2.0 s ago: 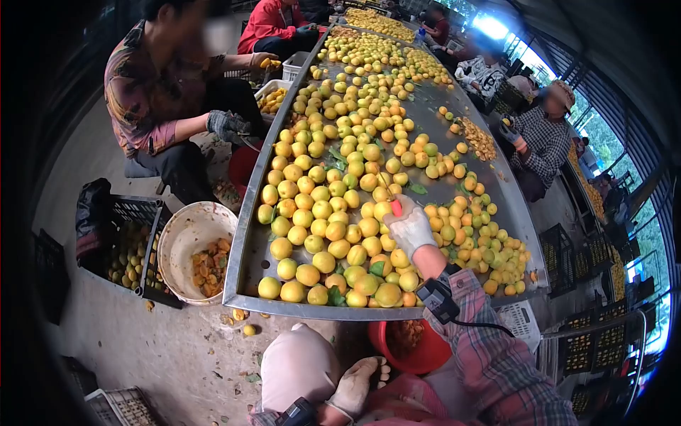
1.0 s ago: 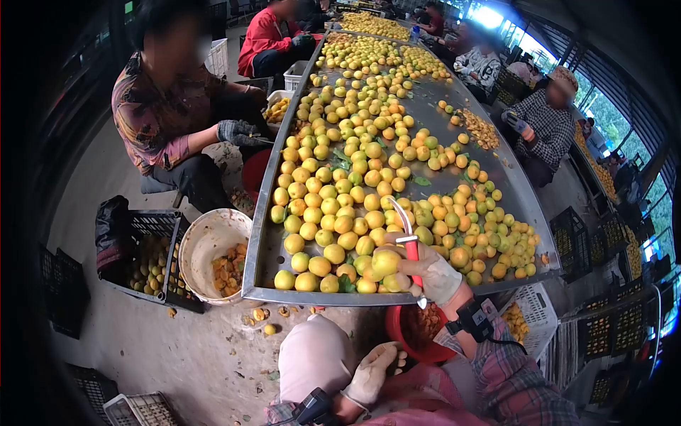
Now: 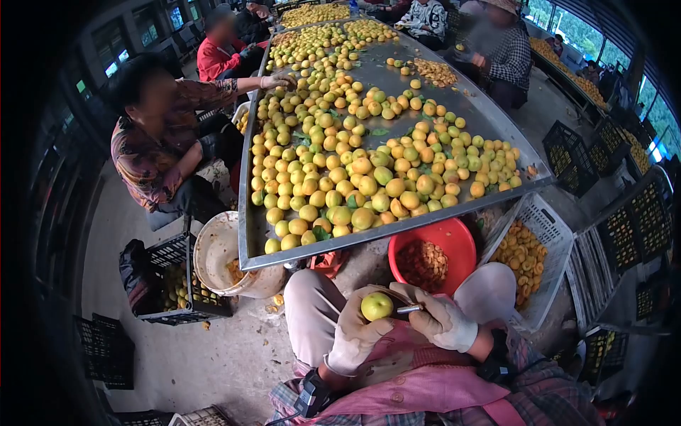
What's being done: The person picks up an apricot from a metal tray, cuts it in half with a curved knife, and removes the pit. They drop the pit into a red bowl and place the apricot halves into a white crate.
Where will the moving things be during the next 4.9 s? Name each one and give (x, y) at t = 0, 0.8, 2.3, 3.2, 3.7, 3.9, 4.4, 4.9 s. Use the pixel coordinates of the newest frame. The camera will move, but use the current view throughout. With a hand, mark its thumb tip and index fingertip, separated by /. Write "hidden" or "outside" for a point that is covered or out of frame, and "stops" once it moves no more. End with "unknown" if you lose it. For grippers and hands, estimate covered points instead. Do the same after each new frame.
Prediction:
curved knife with red handle: (409, 306) (414, 294) (435, 304) (441, 308) (445, 313) (447, 314) (432, 307) (427, 302)
greenish-yellow apricot: (377, 307) (377, 309) (406, 302) (421, 307) (423, 307) (423, 308) (409, 305) (405, 304)
left hand: (394, 325)/(380, 290) (391, 313)/(382, 294) (413, 314)/(412, 300) (428, 318)/(424, 299) unknown
right hand: (409, 312)/(396, 282) (409, 310)/(398, 292) (431, 297)/(411, 307) (434, 301)/(418, 311) unknown

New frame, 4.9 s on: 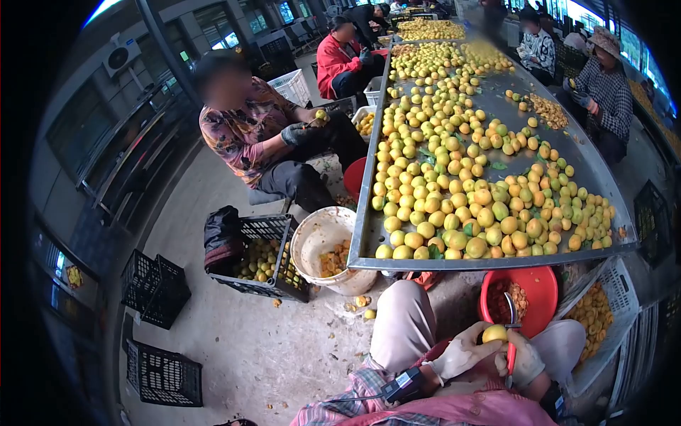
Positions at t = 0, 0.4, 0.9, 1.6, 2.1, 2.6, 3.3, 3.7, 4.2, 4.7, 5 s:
curved knife with red handle: (512, 339) (509, 334) (573, 305) (581, 310) (597, 313) (605, 311) (588, 313) (554, 267) (491, 195) (488, 184) (534, 231)
greenish-yellow apricot: (495, 335) (488, 330) (358, 306) hidden hidden hidden hidden hidden hidden hidden hidden
left hand: (499, 342)/(500, 332) (491, 336)/(490, 323) (359, 312)/(362, 307) (272, 279)/(278, 275) (363, 245)/(359, 243) (385, 237)/(381, 240) (388, 237)/(382, 245) (387, 237)/(380, 245) (386, 231)/(381, 238) stops
right hand: (511, 332)/(495, 341) (508, 331)/(497, 329) (578, 291)/(565, 289) (588, 299)/(579, 296) (603, 308)/(597, 299) (610, 310)/(603, 300) (593, 301)/(587, 299) (543, 266)/(537, 264) (486, 201)/(488, 194) (479, 190)/(482, 186) (520, 233)/(511, 226)

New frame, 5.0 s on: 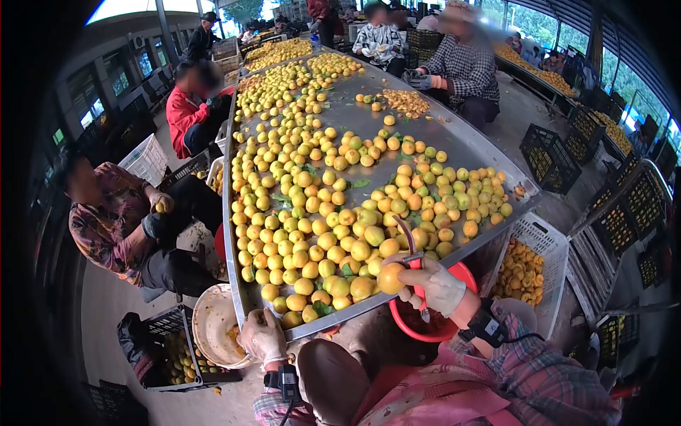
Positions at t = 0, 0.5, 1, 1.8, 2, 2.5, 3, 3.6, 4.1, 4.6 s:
curved knife with red handle: (415, 263) (448, 318) (429, 337) (428, 368) (426, 374) (432, 389) (425, 368) (434, 369) (426, 373) (426, 375)
orange-yellow apricot: (392, 278) (421, 329) (397, 343) (412, 381) (413, 387) (417, 397) (418, 388) (410, 379) (400, 374) (404, 378)
left hand: (266, 312)/(262, 315) (416, 358)/(400, 317) (409, 355)/(385, 326) (434, 400)/(417, 362) (435, 407)/(420, 368) (438, 415)/(420, 382) (439, 401)/(419, 371) (427, 395)/(408, 362) (410, 389)/(399, 357) (419, 388)/(404, 362)
right hand: (399, 274)/(386, 266) (439, 335)/(420, 312) (422, 347)/(409, 328) (433, 381)/(416, 350) (430, 385)/(415, 357) (432, 401)/(425, 369) (428, 380)/(416, 354) (436, 357)/(447, 389) (427, 384)/(419, 352) (428, 389)/(423, 359)

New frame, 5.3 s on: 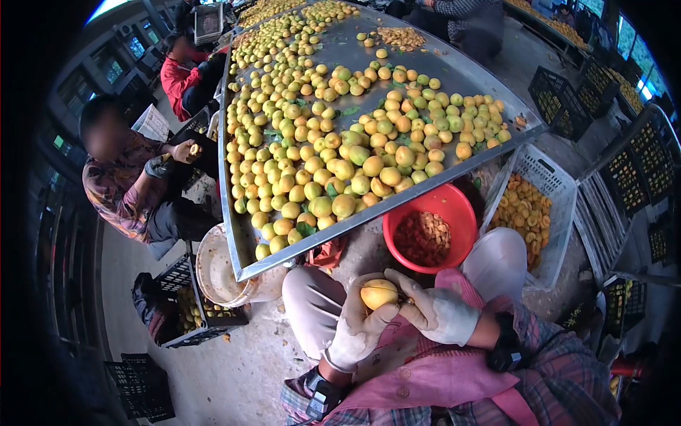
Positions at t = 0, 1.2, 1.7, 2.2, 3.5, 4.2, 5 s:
curved knife with red handle: (401, 297) (404, 291) (403, 292) (404, 292) (415, 315) (417, 310) (423, 309)
orange-yellow apricot: (379, 294) (382, 287) (380, 287) (381, 287) (395, 313) (402, 304) (403, 304)
left hand: (394, 307)/(385, 279) (388, 294)/(379, 271) (386, 297)/(381, 276) (398, 302)/(383, 276) (400, 317)/(401, 302) (411, 312)/(407, 293) (416, 314)/(407, 291)
right hand: (400, 311)/(394, 270) (398, 306)/(397, 263) (399, 307)/(397, 263) (401, 307)/(397, 263) (404, 330)/(381, 294) (407, 320)/(387, 285) (411, 316)/(397, 281)

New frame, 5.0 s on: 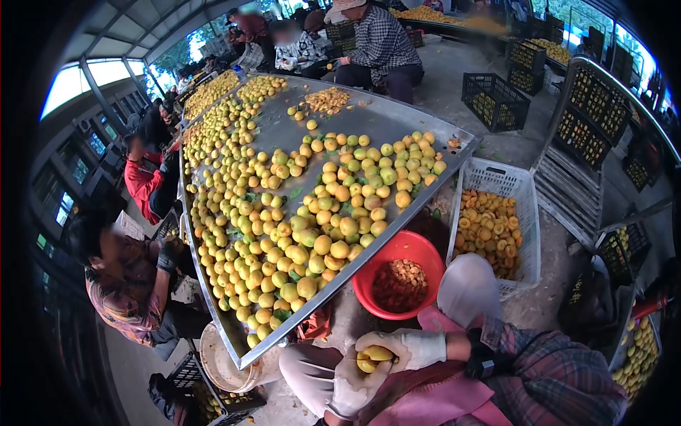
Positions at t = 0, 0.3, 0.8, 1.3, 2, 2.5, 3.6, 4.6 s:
curved knife with red handle: (389, 360) (383, 339) (396, 326) (471, 258) (411, 302) (400, 318) (361, 352) (373, 328)
orange-yellow apricot: (371, 360) (381, 364) (367, 354) (359, 348) (362, 352) (367, 353) hidden (373, 361)
cut apricot half: hidden (387, 332) (394, 317) (462, 232) hidden hidden hidden hidden
left hand: (385, 365)/(373, 347) (393, 371)/(392, 359) (377, 358)/(374, 345) (368, 352)/(363, 337) (374, 355)/(370, 341) (385, 353)/(380, 344) (389, 367)/(386, 352) (392, 360)/(391, 349)
right hand: (382, 368)/(358, 344) (384, 353)/(368, 327) (390, 336)/(385, 314) (460, 246)/(463, 239) (393, 314)/(383, 319) (371, 325)/(361, 314) (347, 368)/(335, 365) (354, 347)/(343, 343)

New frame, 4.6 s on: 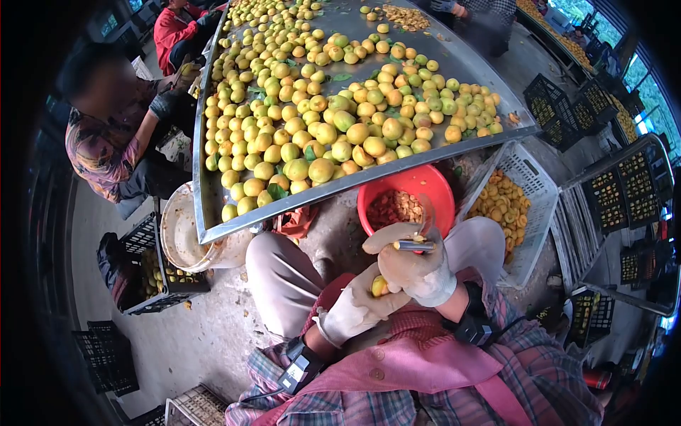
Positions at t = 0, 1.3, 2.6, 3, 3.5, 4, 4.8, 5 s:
curved knife with red handle: (417, 243) (457, 228) (449, 223) (513, 242) (494, 244) (473, 227) (408, 74) (394, 58)
orange-yellow apricot: (380, 286) (373, 283) (420, 224) hidden hidden hidden hidden hidden
left hand: (407, 293)/(403, 279) (349, 254)/(392, 273) (388, 244)/(389, 222) (359, 242)/(375, 240) (325, 235)/(340, 237) (337, 210)/(351, 211) (356, 191)/(366, 193) (352, 187)/(363, 190)
right hand: (382, 259)/(371, 248) (418, 233)/(398, 227) (434, 221)/(424, 217) (524, 217)/(520, 217) (501, 223)/(498, 221) (471, 204)/(466, 210) (402, 81)/(403, 77) (390, 64)/(394, 57)

